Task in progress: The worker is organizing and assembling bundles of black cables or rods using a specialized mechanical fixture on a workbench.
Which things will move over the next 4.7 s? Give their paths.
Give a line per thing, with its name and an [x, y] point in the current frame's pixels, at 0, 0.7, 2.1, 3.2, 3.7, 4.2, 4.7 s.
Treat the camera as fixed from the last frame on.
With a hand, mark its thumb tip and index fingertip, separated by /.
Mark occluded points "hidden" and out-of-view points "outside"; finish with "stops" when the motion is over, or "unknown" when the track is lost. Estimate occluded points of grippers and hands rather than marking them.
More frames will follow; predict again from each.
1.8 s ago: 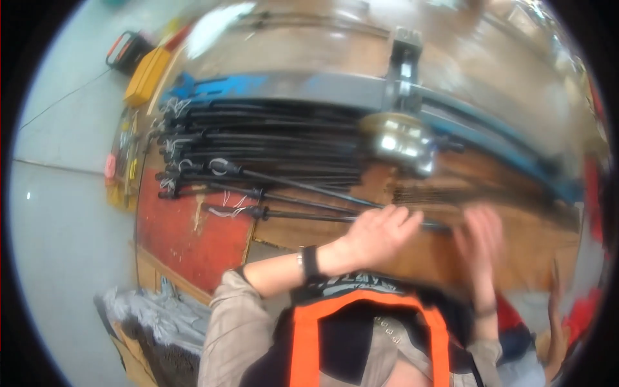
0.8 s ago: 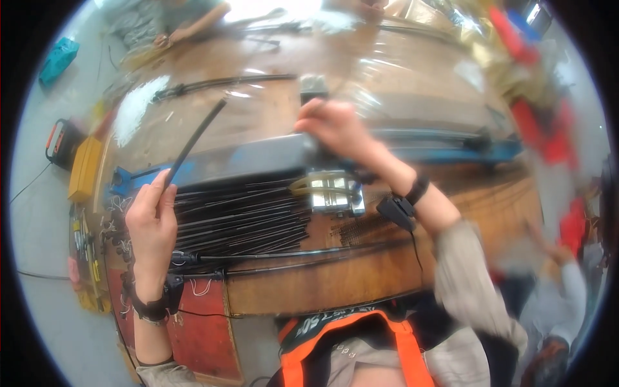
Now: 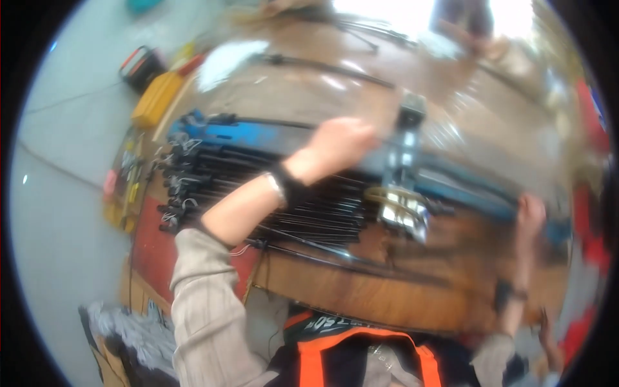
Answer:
black umbrella shaft: [314, 247] [314, 247] [343, 254] [234, 125] [248, 135] [248, 138] [300, 131]
long coil spring: hidden hidden hidden [427, 122] [389, 103] [399, 131] [464, 174]
left hand: [369, 142]/[361, 140] [376, 146]/[366, 143] [353, 225]/[363, 220] [244, 131]/[251, 111] [259, 137]/[262, 122] [262, 140]/[265, 130] [369, 147]/[360, 146]
right hand: [522, 197]/[523, 197] [517, 199]/[518, 193] [428, 288]/[429, 281] [402, 135]/[403, 129] [384, 132]/[386, 129] [488, 178]/[485, 178] [517, 197]/[518, 196]

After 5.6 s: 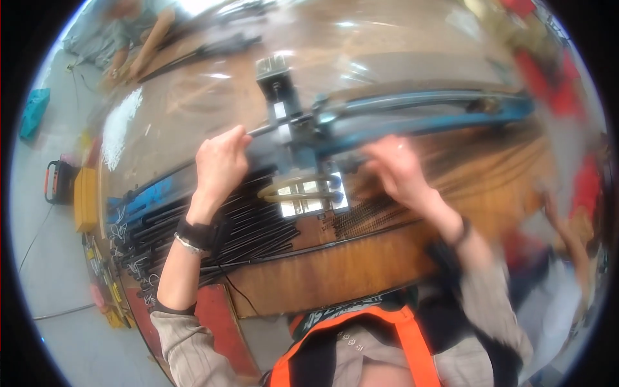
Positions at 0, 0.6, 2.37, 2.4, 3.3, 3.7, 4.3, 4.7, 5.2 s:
black umbrella shaft: [218, 150] [178, 134] [191, 95] stops
black umbrella shaft: [295, 252] [304, 247] [202, 161] [204, 153] [206, 156] [209, 152] [189, 126] [184, 106] [184, 106]
black umbrella shaft: hidden hidden hidden hidden hidden hidden hidden [220, 238] [242, 256]
long coil spring: hidden [468, 221] [358, 109] [367, 106] hidden hidden hidden hidden hidden
metal fixture slider: [322, 114] [322, 114] [479, 98] stops
left hand: [246, 138]/[241, 144] [217, 154]/[214, 143] [228, 153]/[223, 155] [235, 148]/[229, 150] [250, 134]/[244, 143] [246, 136]/[240, 143] [209, 134]/[209, 129] [241, 217]/[235, 214] [274, 242]/[270, 235]
right hand: [373, 165]/[369, 152] [407, 236]/[405, 226] [458, 91]/[458, 91] [459, 92]/[460, 92] [405, 153]/[400, 142] [371, 163]/[366, 149] [363, 236]/[361, 225] [349, 236]/[347, 231] [358, 207]/[354, 210]

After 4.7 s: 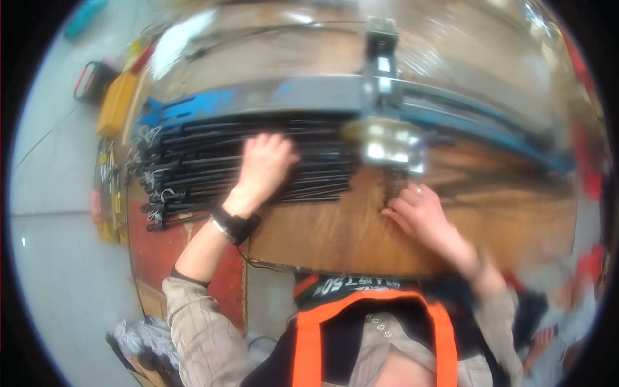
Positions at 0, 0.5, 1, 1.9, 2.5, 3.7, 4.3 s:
black umbrella shaft: [261, 169] [289, 191] [285, 189] [357, 94] [262, 82] [208, 114] [266, 85]
long coil spring: hidden [472, 190] [481, 201] [525, 182] [503, 140] [397, 74] [454, 100]
metal fixture slider: [537, 145] [537, 145] [537, 145] [537, 145] [537, 145] [537, 145] [527, 134]
left hand: [291, 156]/[287, 151] [323, 190]/[323, 181] [331, 206]/[351, 192] [435, 114]/[454, 111] [310, 77]/[329, 61] [226, 104]/[225, 96] [349, 82]/[337, 83]
right hand: [394, 211]/[395, 205] [413, 187]/[406, 189] [405, 209]/[413, 190] [498, 154]/[506, 141] [486, 139]/[492, 126] [491, 106]/[489, 106] [518, 125]/[519, 124]

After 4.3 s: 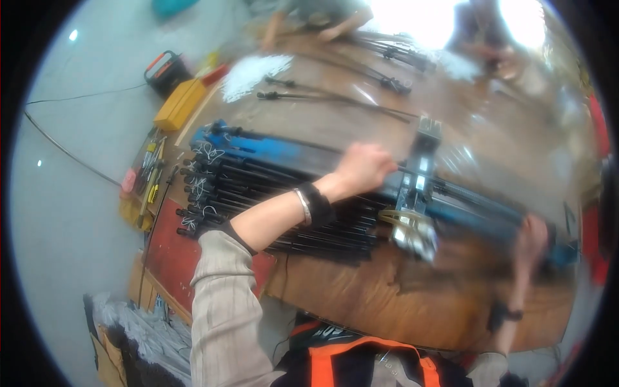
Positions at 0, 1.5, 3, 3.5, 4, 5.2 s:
black umbrella shaft: [324, 148] [333, 152] [331, 110] stops
black umbrella shaft: hidden hidden [317, 242] [351, 266] [413, 237] [461, 213]
long coil spring: hidden hidden [478, 286] [468, 289] [505, 290] [525, 263]
metal fixture slider: [534, 230] [546, 238] stops
left hand: [393, 169]/[384, 168] [388, 167]/[384, 167] [349, 250]/[352, 245] [374, 281]/[381, 273] [421, 252]/[443, 249] [466, 222]/[497, 221]
right hand: [526, 222]/[528, 221] [448, 243]/[450, 230] [411, 273]/[416, 263] [403, 286]/[408, 274] [455, 265]/[464, 245] [521, 248]/[529, 241]

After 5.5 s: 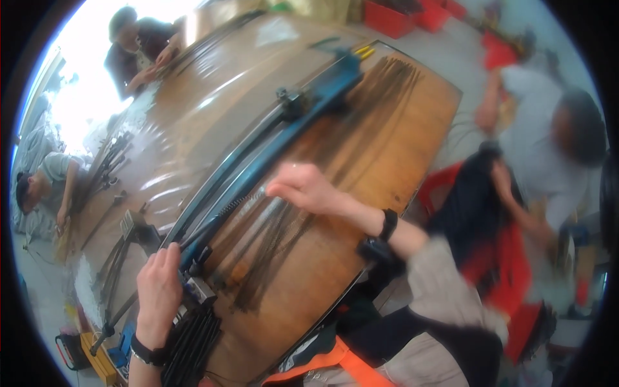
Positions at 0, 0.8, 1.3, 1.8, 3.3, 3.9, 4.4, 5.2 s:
black umbrella shaft: [160, 266] [161, 299] [169, 302] [106, 338] [131, 309] [137, 301] [143, 292] [116, 294]
long coil spring: [280, 184] [276, 218] [269, 224] [150, 217] [200, 202] hidden hidden hidden
left hand: [169, 264]/[172, 236] [164, 302]/[166, 274] [155, 310]/[159, 283] [105, 340]/[97, 331] [156, 268]/[156, 271] [153, 268]/[154, 274] [152, 270]/[152, 274] [201, 341]/[194, 340]
right hand: [270, 196]/[265, 185] [216, 260]/[203, 239] [215, 245]/[202, 226] [152, 251]/[150, 248] [273, 118]/[274, 117] [249, 205]/[236, 201] [232, 241]/[221, 237] [259, 291]/[253, 280]

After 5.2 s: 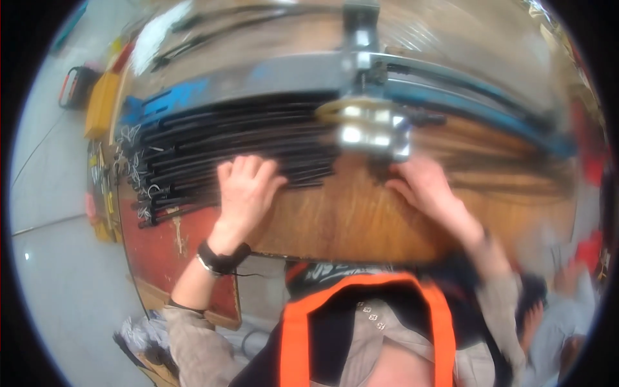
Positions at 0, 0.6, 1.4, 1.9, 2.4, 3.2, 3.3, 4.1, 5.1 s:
black umbrella shaft: [242, 192] [271, 196] [336, 176] [428, 105] [379, 106] [261, 105] [265, 103] [95, 142] [152, 134]
long coil spring: [474, 179] [466, 187] [491, 188] [522, 168] [515, 157] [516, 138] [515, 130] [387, 23] outside
left hand: [274, 170]/[270, 164] [308, 197]/[306, 194] [362, 183]/[364, 176] [428, 110]/[465, 103] [376, 91]/[415, 79] [275, 119]/[310, 75] [264, 114]/[299, 65] [97, 158]/[95, 136] [155, 136]/[154, 119]
right hand: [391, 186]/[401, 174] [374, 194]/[379, 187] [422, 181]/[435, 166] [491, 136]/[510, 122] [503, 124]/[507, 108] [452, 120]/[458, 91] [465, 117]/[469, 88] [373, 43]/[366, 35] [327, 33]/[330, 32]

